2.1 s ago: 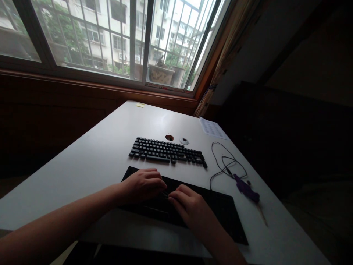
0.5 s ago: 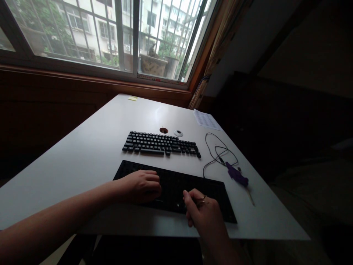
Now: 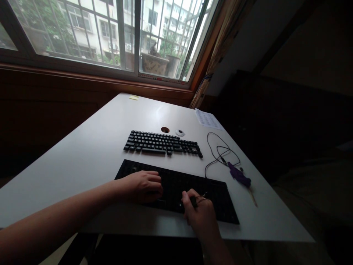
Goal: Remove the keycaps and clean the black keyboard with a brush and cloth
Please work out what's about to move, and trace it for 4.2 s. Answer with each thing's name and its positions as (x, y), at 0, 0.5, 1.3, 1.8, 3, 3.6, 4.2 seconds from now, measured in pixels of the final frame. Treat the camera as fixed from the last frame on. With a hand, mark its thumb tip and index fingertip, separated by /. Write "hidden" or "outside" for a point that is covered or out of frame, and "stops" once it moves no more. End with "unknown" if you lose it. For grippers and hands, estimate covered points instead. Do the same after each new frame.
wire keycap puller with black handle: (194, 201) (200, 198) (183, 187) (185, 186) (182, 180) hidden hidden
black keycap: hidden (181, 202) (161, 181) (161, 178) (170, 174) (176, 156) (176, 154)
left hand: (160, 195)/(160, 197) (161, 195)/(160, 196) (161, 186)/(162, 182) (159, 181)/(161, 176) (162, 184)/(161, 176) (161, 180)/(162, 179) (161, 181)/(163, 179)
right hand: (183, 192)/(185, 208) (189, 189)/(188, 202) (174, 178)/(172, 185) (181, 177)/(175, 183) (176, 177)/(173, 173) (179, 157)/(178, 156) (179, 156)/(177, 153)

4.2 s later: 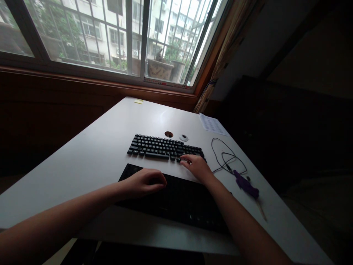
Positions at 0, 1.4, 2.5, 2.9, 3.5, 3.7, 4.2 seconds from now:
wire keycap puller with black handle: hidden (186, 168) (192, 165) (218, 172) (204, 213) stops
right hand: (182, 162)/(180, 158) (183, 167)/(176, 160) (189, 163)/(183, 157) (210, 166)/(202, 168) (207, 198)/(203, 214) (202, 200)/(201, 215) (190, 207)/(193, 216)

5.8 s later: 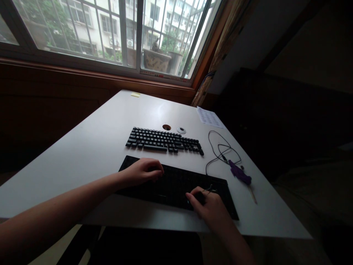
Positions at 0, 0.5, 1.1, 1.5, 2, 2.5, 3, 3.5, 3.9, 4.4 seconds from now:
wire keycap puller with black handle: (201, 197) (200, 199) (202, 202) (202, 200) (196, 199) (209, 198) (199, 180) (180, 165) (177, 163) (170, 173)
black keycap: hidden hidden hidden hidden hidden (191, 198) (179, 182) (163, 168) (159, 163) (160, 164)
left hand: (162, 174)/(162, 175) (162, 174)/(162, 176) (162, 174)/(162, 176) (162, 174)/(163, 176) (162, 175)/(162, 177) (162, 175)/(162, 177) (164, 183)/(166, 179) (163, 174)/(162, 168) (159, 168)/(161, 164) (160, 175)/(162, 170)
right hand: (188, 193)/(191, 201) (190, 193)/(191, 201) (191, 195)/(193, 206) (191, 194)/(194, 206) (185, 193)/(190, 204) (191, 192)/(195, 207) (184, 175)/(190, 191) (168, 160)/(169, 176) (191, 163)/(200, 156) (169, 175)/(167, 170)

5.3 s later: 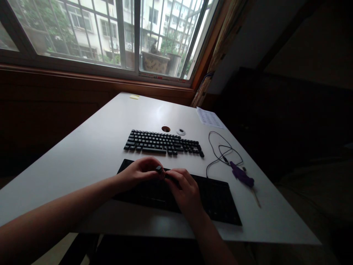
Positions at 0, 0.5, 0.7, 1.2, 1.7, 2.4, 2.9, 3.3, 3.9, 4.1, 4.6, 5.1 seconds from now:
wire keycap puller with black handle: (173, 179) (181, 181) (179, 183) (176, 185) (196, 161) (191, 157) (191, 162) (191, 163) (188, 162) stops
black keycap: (159, 169) (159, 172) (164, 178) (164, 179) (182, 158) (181, 156) (182, 157) (181, 157) (181, 155) stops
left hand: (160, 174)/(161, 170) (159, 177)/(160, 170) (161, 184)/(162, 176) (160, 188)/(158, 176) (161, 177)/(160, 177) (161, 181)/(160, 181) stops
right hand: (169, 179)/(167, 174) (174, 177)/(172, 174) (170, 180)/(169, 175) (167, 182)/(164, 177) (186, 161)/(185, 159) (185, 158)/(183, 154) (193, 162)/(182, 156) (194, 165)/(182, 157) (189, 163)/(180, 156) (187, 162)/(179, 155) stops

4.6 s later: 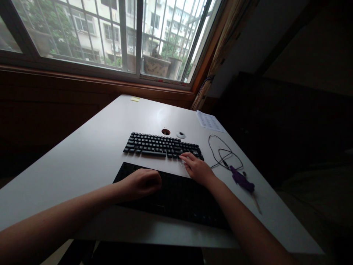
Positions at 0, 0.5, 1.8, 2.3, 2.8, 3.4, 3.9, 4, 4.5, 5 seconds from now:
wire keycap puller with black handle: (186, 164) (186, 164) (180, 200) (196, 229) (233, 226) (206, 214) (205, 208) (206, 208) (212, 208) (213, 209)
black keycap: hidden hidden hidden hidden hidden hidden hidden hidden (192, 216) (190, 206)
left hand: (160, 187)/(159, 188) (159, 188)/(159, 188) (159, 187)/(160, 188) (169, 217)/(173, 219) (130, 182)/(136, 171) (136, 206)/(143, 201) (188, 223)/(191, 212) (189, 222)/(191, 212) (194, 217)/(194, 214) (191, 212)/(195, 209)
right hand: (186, 164)/(179, 157) (186, 165)/(179, 157) (190, 211)/(188, 205) (188, 225)/(178, 222) (226, 214)/(221, 222) (194, 206)/(200, 216) (195, 205)/(199, 217) (195, 205)/(199, 217) (199, 202)/(203, 215) (220, 200)/(217, 206)

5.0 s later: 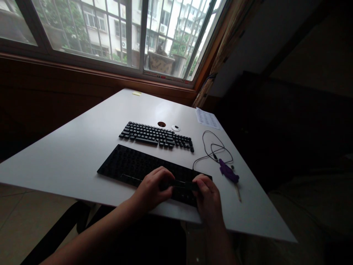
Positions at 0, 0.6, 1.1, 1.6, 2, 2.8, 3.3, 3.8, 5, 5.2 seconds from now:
wire keycap puller with black handle: (189, 185) (183, 172) (182, 153) (182, 155) (183, 156) (186, 158) (185, 161) (191, 154) (184, 155) (184, 154)
black keycap: (170, 183) (171, 167) (170, 150) (170, 151) (169, 147) (171, 155) (172, 158) (179, 150) (176, 149) (176, 148)
left hand: (170, 186)/(173, 184) (169, 169)/(172, 165) (171, 153)/(171, 151) (171, 152)/(170, 150) (170, 150)/(169, 147) (171, 159)/(170, 154) (172, 161)/(170, 157) (171, 157)/(169, 159) (170, 160)/(169, 162) (170, 161)/(169, 162)
right hand: (197, 179)/(194, 185) (178, 175)/(176, 168) (175, 155)/(175, 153) (176, 157)/(175, 154) (177, 157)/(177, 154) (177, 159)/(175, 154) (176, 160)/(174, 156) (182, 151)/(182, 150) (182, 155)/(175, 150) (182, 154)/(175, 149)

